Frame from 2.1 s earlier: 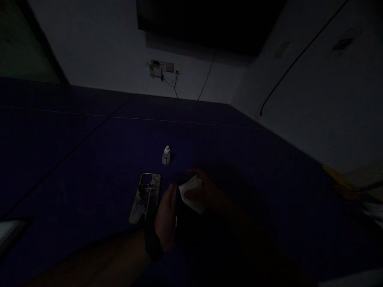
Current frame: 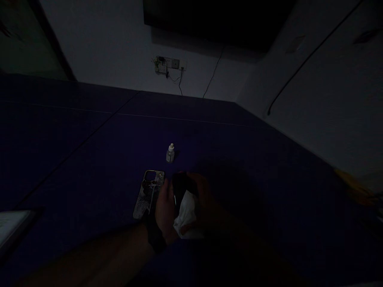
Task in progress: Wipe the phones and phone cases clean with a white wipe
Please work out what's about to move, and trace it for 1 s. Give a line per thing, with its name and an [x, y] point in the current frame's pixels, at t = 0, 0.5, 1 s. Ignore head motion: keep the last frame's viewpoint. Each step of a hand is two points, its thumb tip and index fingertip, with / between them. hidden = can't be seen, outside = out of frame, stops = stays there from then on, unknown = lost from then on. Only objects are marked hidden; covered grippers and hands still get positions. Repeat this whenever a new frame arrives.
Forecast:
white wipe: [187, 215] [190, 217] [196, 215]
left hand: [171, 179]/[187, 174] [171, 177]/[187, 173] [177, 177]/[197, 178]
right hand: [177, 227]/[188, 175] [182, 229]/[191, 173] [189, 220]/[199, 166]

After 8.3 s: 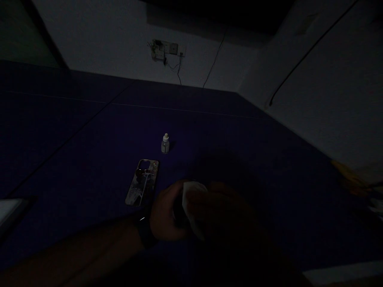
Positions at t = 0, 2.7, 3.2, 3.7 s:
white wipe: [193, 203] hidden [197, 182] hidden

